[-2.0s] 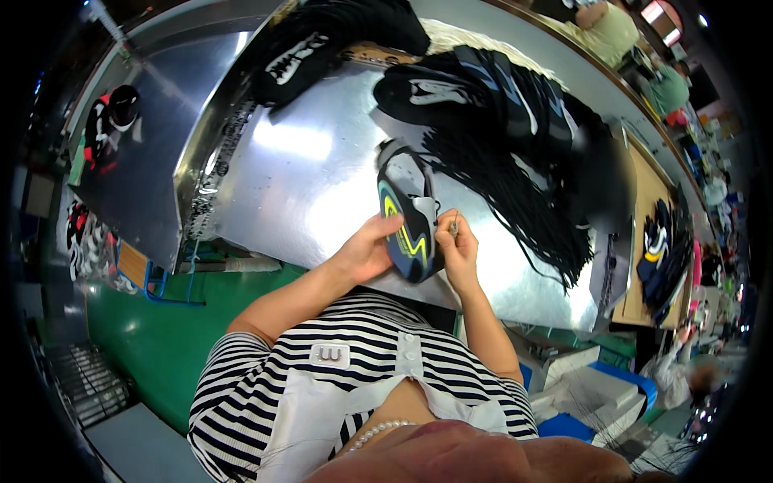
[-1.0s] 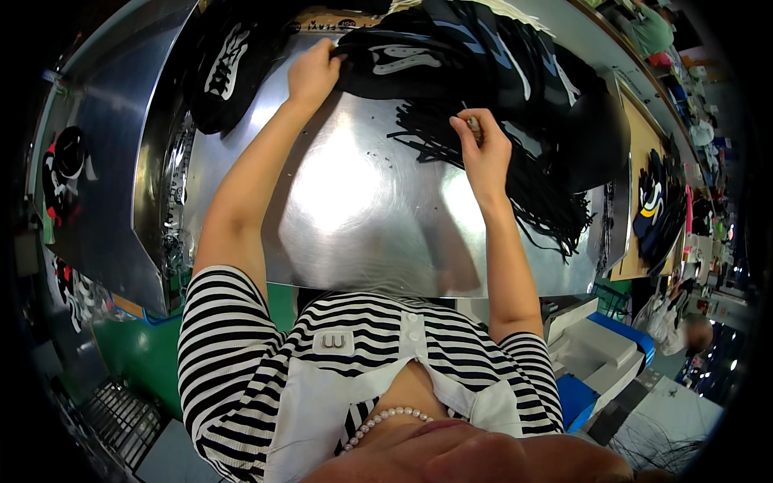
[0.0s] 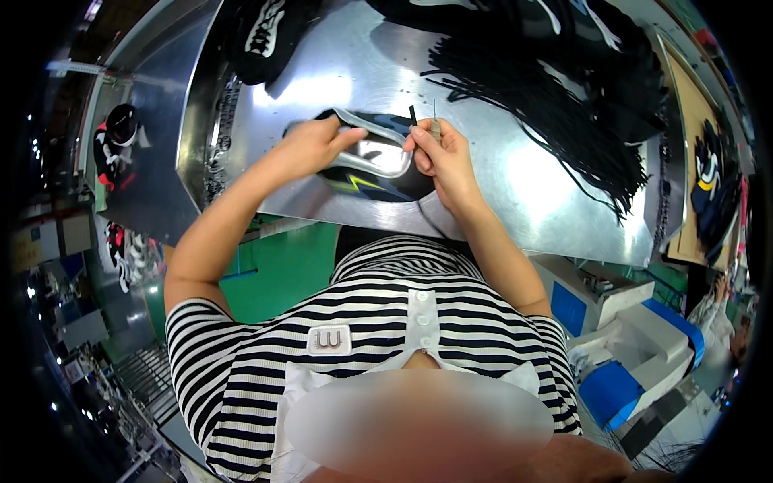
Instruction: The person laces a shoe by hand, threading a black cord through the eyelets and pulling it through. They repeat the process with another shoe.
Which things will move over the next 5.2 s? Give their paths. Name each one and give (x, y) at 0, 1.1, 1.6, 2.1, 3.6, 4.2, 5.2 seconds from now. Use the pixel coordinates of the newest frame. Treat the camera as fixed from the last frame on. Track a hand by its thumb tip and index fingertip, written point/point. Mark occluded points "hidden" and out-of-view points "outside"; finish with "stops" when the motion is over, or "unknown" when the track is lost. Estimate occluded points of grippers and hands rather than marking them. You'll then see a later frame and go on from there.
black shoe upper with grey trim: (368, 157) (398, 124) (397, 127) (403, 130) (424, 139) (440, 136) (435, 135)
black shoelace: (418, 181) (441, 187) (439, 185) (418, 188) (451, 106) (434, 125) (437, 129)
small lacing hook tool: (435, 127) (456, 136) (455, 143) (489, 135) (473, 128) (455, 162) (445, 158)
left hand: (361, 140)/(338, 143) (425, 126)/(434, 122) (425, 140)/(432, 136) (394, 126)/(404, 131) (409, 154)/(415, 133) (433, 141)/(422, 134) (426, 158)/(430, 143)
right hand: (416, 128)/(413, 131) (445, 141)/(448, 135) (457, 144)/(454, 145) (469, 139)/(484, 117) (450, 129)/(451, 120) (454, 163)/(458, 159) (443, 157)/(454, 153)

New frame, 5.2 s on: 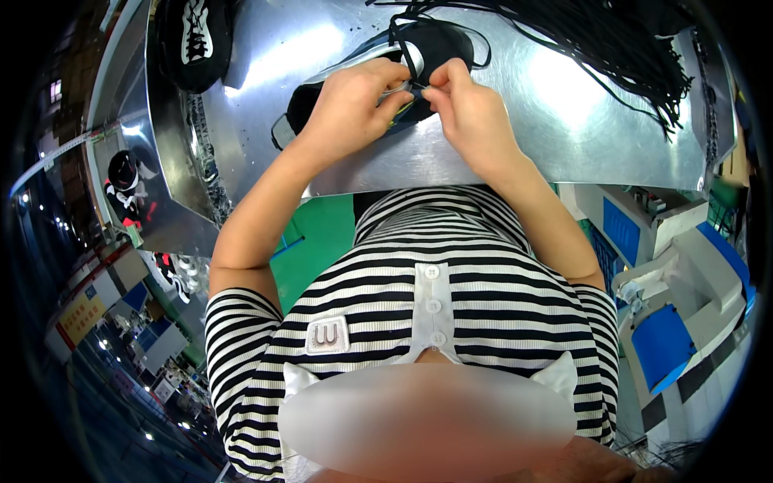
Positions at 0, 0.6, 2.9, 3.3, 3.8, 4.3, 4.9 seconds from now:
black shoe upper with grey trim: (389, 72) (378, 93) (393, 73) (392, 61) (394, 64) (379, 74) (379, 74)
black shoelace: (408, 58) (408, 86) (420, 106) (331, 63) (427, 80) (428, 77) (424, 89)
small lacing hook tool: (430, 89) (504, 30) (509, 61) (518, 51) (467, 47) (451, 48) (444, 66)
left hand: (405, 96)/(405, 77) (390, 139)/(404, 125) (320, 69)/(318, 68) (217, 79)/(222, 73) (405, 49)/(403, 35) (407, 50)/(408, 77) (404, 65)/(407, 61)
right hand: (427, 90)/(440, 81) (478, 41)/(470, 20) (469, 59)/(501, 69) (479, 51)/(504, 58) (429, 52)/(423, 46) (416, 59)/(430, 31) (425, 71)/(438, 51)

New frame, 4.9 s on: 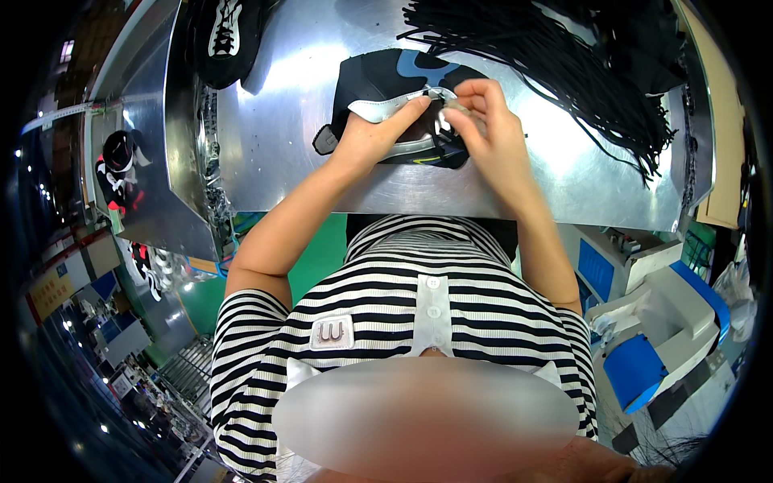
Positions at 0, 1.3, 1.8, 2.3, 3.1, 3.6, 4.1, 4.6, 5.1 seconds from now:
black shoe upper with grey trim: (401, 106) (412, 115) (426, 115) (417, 117) (409, 109) (402, 104) (370, 103) (374, 106) (384, 103)
black shoelace: (438, 126) (454, 158) (454, 162) (461, 150) (432, 110) (422, 108) (396, 98) (401, 99) (410, 97)
small lacing hook tool: (460, 109) hidden hidden (457, 87) (475, 62) (445, 139) (415, 133) (417, 132) (422, 134)
left hand: (425, 102)/(427, 98) (425, 128)/(423, 146) (439, 129)/(440, 146) (444, 125)/(438, 113) (383, 139)/(382, 127) (395, 129)/(395, 114) (382, 127)/(370, 109) (390, 128)/(379, 111) (397, 127)/(386, 112)
right hand: (443, 111)/(457, 94) (447, 128)/(458, 120) (449, 127)/(460, 123) (458, 86)/(454, 81) (471, 65)/(472, 60) (443, 143)/(443, 131) (410, 140)/(411, 129) (415, 139)/(418, 129) (422, 139)/(428, 135)

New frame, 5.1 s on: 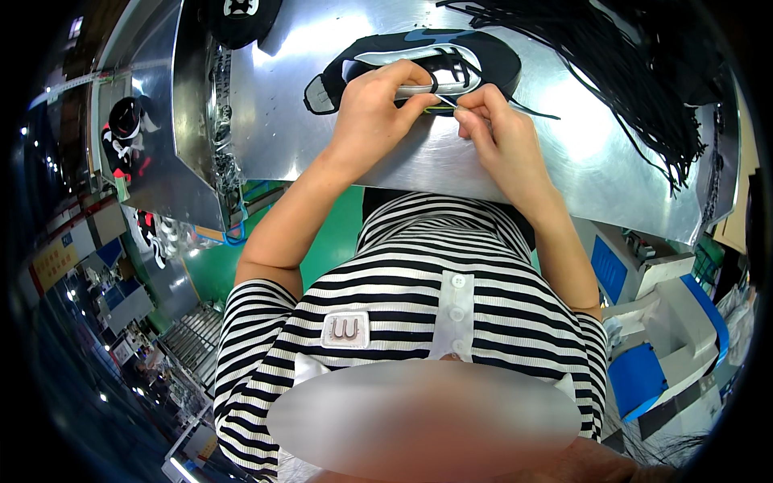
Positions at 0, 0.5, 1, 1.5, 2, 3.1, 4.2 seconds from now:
black shoe upper with grey trim: (420, 71) (434, 90) (431, 103) (426, 109) (423, 103) (438, 95) (449, 98)
black shoelace: (449, 69) (465, 95) (447, 121) (461, 116) (460, 126) (464, 98) (464, 103)
small lacing hook tool: (460, 110) (473, 125) (470, 117) (495, 80) (472, 80) (506, 92) (513, 74)
left hand: (432, 99)/(422, 81) (447, 131)/(445, 114) (434, 142)/(434, 136) (434, 118)/(407, 64) (444, 106)/(439, 75) (420, 76)/(432, 48) (376, 70)/(413, 38)
right hand: (460, 115)/(466, 111) (466, 133)/(474, 123) (454, 125)/(448, 111) (469, 86)/(463, 77) (447, 92)/(444, 86) (502, 97)/(507, 92) (502, 76)/(511, 65)

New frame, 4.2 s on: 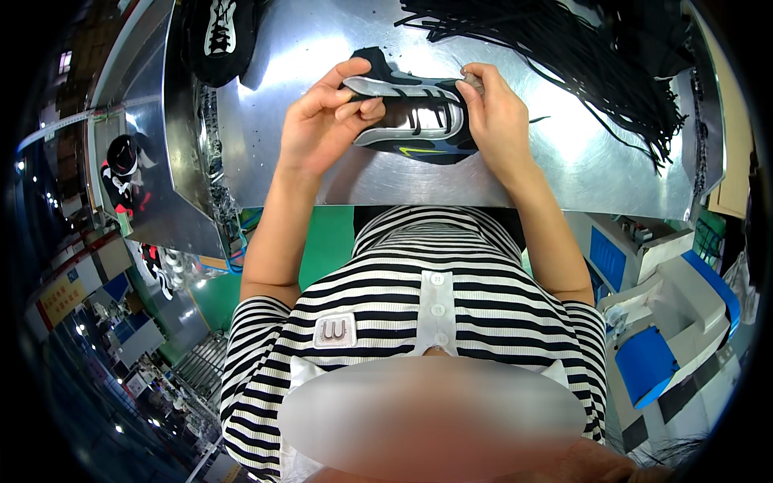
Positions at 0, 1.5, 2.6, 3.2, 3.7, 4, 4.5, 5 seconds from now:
black shoe upper with grey trim: (411, 114) (422, 92) (429, 88) (427, 102) (434, 102) (440, 105) (437, 112) (425, 108)
black shoelace: (425, 116) (452, 103) (457, 87) (457, 110) (454, 109) (475, 100) (472, 114) (456, 118)
small lacing hook tool: (471, 80) (461, 157) (480, 129) (518, 150) (459, 100) (541, 48) (526, 96) (481, 81)
left hand: (338, 98)/(367, 64) (431, 102)/(425, 88) (445, 114)/(427, 95) (439, 134)/(434, 126) (442, 129)/(445, 120) (445, 134)/(447, 121) (441, 91)/(433, 70) (447, 101)/(435, 82)
right hand: (461, 84)/(469, 72) (444, 168)/(440, 163) (466, 127)/(472, 124) (501, 154)/(509, 147) (465, 116)/(466, 104) (501, 51)/(502, 39) (492, 106)/(485, 89) (456, 84)/(457, 77)

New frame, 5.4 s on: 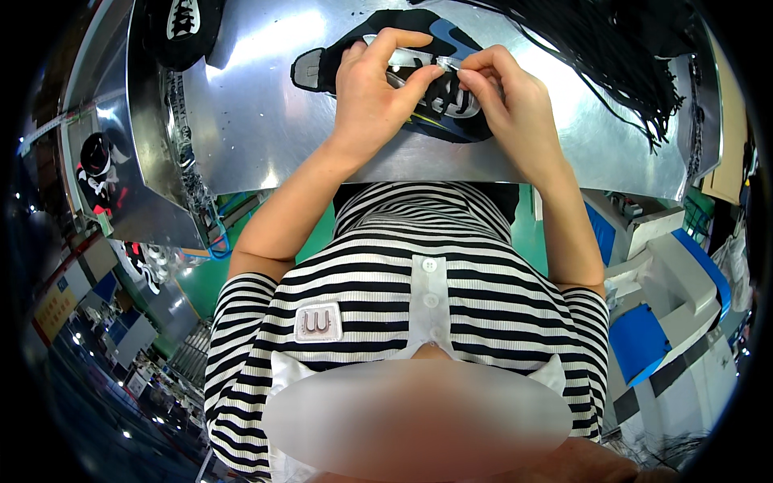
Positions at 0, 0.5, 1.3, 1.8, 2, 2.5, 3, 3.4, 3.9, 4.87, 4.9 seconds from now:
black shoe upper with grey trim: (408, 75) (414, 79) (432, 76) (447, 62) (441, 59) (442, 57) (430, 60) (430, 66) (435, 64) (443, 89) (443, 89)
black shoelace: (441, 93) (433, 102) (452, 79) (458, 70) (450, 67) (458, 61) (447, 57) (441, 63) (456, 56) (468, 90) (469, 90)
small lacing hook tool: (465, 74) (472, 82) (482, 95) (461, 151) (451, 176) (502, 116) (480, 96) (491, 60) (465, 100) (499, 114) (514, 105)
left hand: (432, 73)/(421, 46) (422, 78)/(429, 42) (433, 72)/(430, 39) (425, 41)/(425, 19) (420, 33)/(420, 11) (416, 73)/(416, 25) (413, 89)/(418, 68) (425, 94)/(427, 71) (430, 89)/(424, 65) (430, 117)/(444, 93) (431, 119)/(445, 95)
right hand: (463, 77)/(471, 72) (432, 73)/(448, 48) (467, 93)/(460, 70) (450, 126)/(442, 120) (436, 160)/(427, 154) (469, 111)/(467, 90) (446, 92)/(451, 88) (453, 55)/(450, 56) (463, 103)/(471, 103) (491, 105)/(496, 107) (505, 104)/(506, 105)

